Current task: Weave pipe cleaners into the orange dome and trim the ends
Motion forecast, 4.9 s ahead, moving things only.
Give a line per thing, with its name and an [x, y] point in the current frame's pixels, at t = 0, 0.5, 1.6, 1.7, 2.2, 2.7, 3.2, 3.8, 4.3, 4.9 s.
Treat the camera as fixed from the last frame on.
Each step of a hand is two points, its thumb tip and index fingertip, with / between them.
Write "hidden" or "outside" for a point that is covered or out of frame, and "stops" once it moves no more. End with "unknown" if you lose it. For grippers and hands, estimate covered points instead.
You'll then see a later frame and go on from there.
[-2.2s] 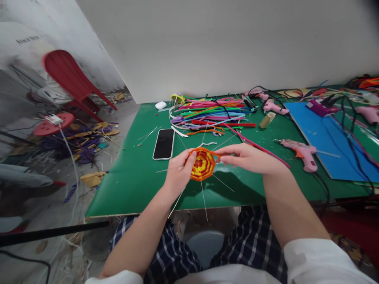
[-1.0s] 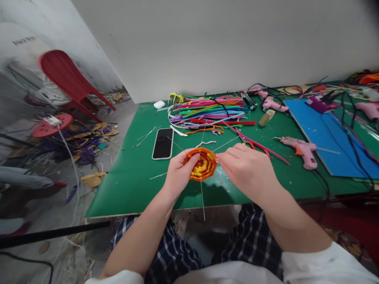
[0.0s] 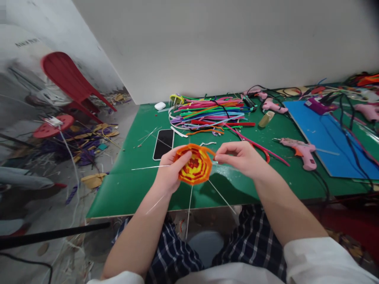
orange, yellow and red woven pipe cleaner dome with wire spokes: [194, 164] [195, 165] [206, 163] [210, 170] [210, 179] [207, 180] [205, 182] [203, 180] [205, 182] [205, 178]
left hand: [189, 153]/[189, 147] [193, 155]/[193, 150] [187, 199]/[199, 161] [167, 192]/[187, 157] [210, 165]/[210, 163] [209, 169]/[208, 165] [208, 170]/[206, 168] [207, 169]/[206, 168] [209, 171]/[208, 169] [205, 164]/[206, 166]
right hand: [216, 159]/[217, 162] [215, 152]/[208, 143] [219, 152]/[216, 149] [221, 156]/[217, 153] [218, 164]/[216, 162] [215, 168]/[217, 166] [213, 170]/[211, 166] [211, 169]/[212, 166] [212, 171]/[213, 168] [233, 149]/[231, 147]

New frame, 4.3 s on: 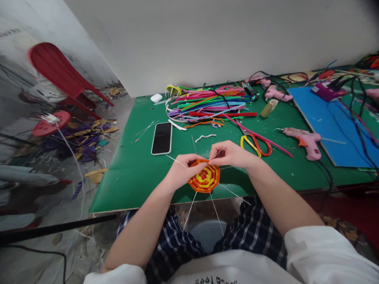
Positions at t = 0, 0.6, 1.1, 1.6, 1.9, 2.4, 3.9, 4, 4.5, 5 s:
left hand: [208, 164]/[207, 163] [204, 158]/[205, 160] [204, 157]/[205, 160] [204, 158]/[206, 161] [203, 157]/[207, 160] [203, 158]/[205, 162] [209, 166]/[209, 160] [209, 166]/[208, 159] [208, 164]/[204, 160] [208, 163]/[205, 159]
right hand: [211, 164]/[212, 162] [233, 141]/[231, 139] [208, 155]/[207, 157] [207, 157]/[208, 158] [207, 156]/[208, 158] [215, 159]/[211, 157] [214, 170]/[211, 165] [213, 170]/[213, 164] [212, 175]/[212, 163] [209, 168]/[211, 162]

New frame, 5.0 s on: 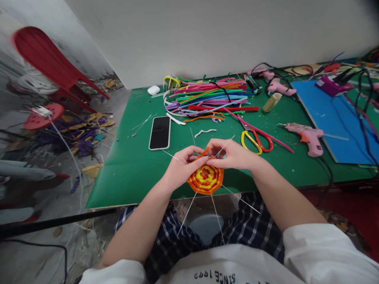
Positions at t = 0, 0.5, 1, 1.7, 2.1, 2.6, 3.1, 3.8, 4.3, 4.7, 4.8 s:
orange, yellow and red woven pipe cleaner dome with wire spokes: [205, 175] [204, 171] [203, 171] [205, 168] [205, 169] [205, 170] [203, 169] [206, 171] [203, 171] stops
left hand: [208, 159]/[205, 155] [206, 157]/[203, 159] [203, 154]/[203, 158] [203, 153]/[205, 153] [204, 154]/[205, 151] [206, 156]/[205, 154] [203, 154]/[203, 153] [208, 158]/[209, 153] [204, 158]/[205, 155] stops
right hand: [209, 165]/[211, 158] [231, 140]/[232, 140] [208, 153]/[209, 155] [210, 150]/[211, 151] [211, 150]/[210, 152] [211, 152]/[211, 154] [232, 147]/[231, 145] [215, 156]/[214, 156] [217, 160]/[211, 160] [218, 153]/[217, 151] [213, 156]/[214, 151]

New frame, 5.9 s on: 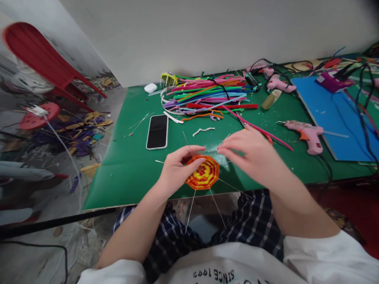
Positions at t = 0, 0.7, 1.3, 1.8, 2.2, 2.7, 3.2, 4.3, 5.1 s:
orange, yellow and red woven pipe cleaner dome with wire spokes: [203, 172] [203, 175] [203, 176] [205, 171] [209, 174] [207, 172] [210, 173] [205, 154] [200, 161]
left hand: [204, 161]/[204, 150] [205, 163]/[202, 149] [205, 163]/[204, 150] [205, 160]/[204, 159] [207, 162]/[207, 158] [207, 159]/[207, 154] [210, 159]/[208, 156] [187, 150]/[198, 137] [201, 160]/[205, 160]
right hand: [222, 152]/[221, 155] [208, 165]/[210, 161] [209, 164]/[212, 162] [212, 162]/[217, 160] [212, 159]/[222, 162] [216, 162]/[228, 160] [212, 158]/[226, 160] [214, 146]/[213, 152] [213, 154]/[221, 159]

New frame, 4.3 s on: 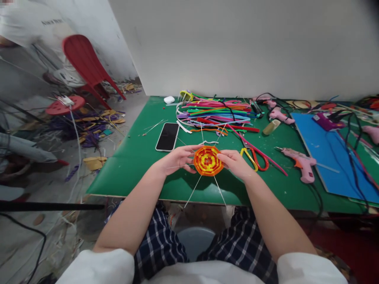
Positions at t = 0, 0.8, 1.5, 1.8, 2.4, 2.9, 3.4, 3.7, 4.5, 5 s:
orange, yellow and red woven pipe cleaner dome with wire spokes: [208, 161] [202, 166] [200, 168] [199, 168] [199, 167] [200, 167] [205, 158] [209, 142] [204, 139] [204, 146]
left hand: [194, 154]/[204, 146] [204, 165]/[206, 167] [200, 166]/[205, 165] [199, 166]/[204, 166] [198, 158]/[203, 161] [200, 171]/[203, 172] [192, 159]/[197, 148] [194, 150]/[197, 147] [199, 147]/[197, 142] [192, 153]/[191, 147]
right hand: [216, 155]/[214, 161] [214, 162]/[220, 169] [211, 162]/[218, 169] [207, 164]/[212, 170] [207, 163]/[212, 170] [208, 162]/[218, 168] [214, 155]/[225, 162] [218, 147]/[222, 156] [217, 150]/[216, 149] [220, 147]/[218, 148]

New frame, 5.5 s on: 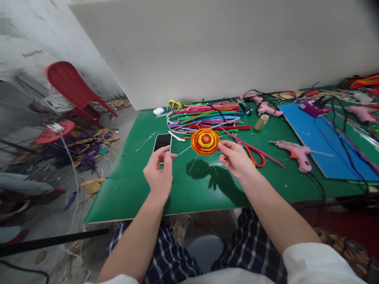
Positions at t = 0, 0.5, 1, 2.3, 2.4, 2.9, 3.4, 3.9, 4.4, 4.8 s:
orange, yellow and red woven pipe cleaner dome with wire spokes: [205, 142] [195, 149] [193, 149] [198, 145] [193, 149] [195, 154] [194, 154] [195, 154] [202, 162] [202, 163]
left hand: [169, 153]/[170, 146] [196, 159]/[185, 144] [196, 162]/[179, 140] [189, 158]/[176, 141] [190, 158]/[176, 139] [191, 162]/[177, 139] [190, 160]/[178, 139] [191, 163]/[180, 139] [197, 170]/[196, 152] [198, 170]/[197, 152]
right hand: [217, 144]/[217, 144] [205, 156]/[205, 149] [205, 157]/[203, 148] [209, 151]/[209, 153] [206, 155]/[205, 156] [210, 152]/[208, 156] [208, 155]/[207, 155] [213, 156]/[210, 154] [212, 154]/[208, 149] [211, 154]/[209, 151]

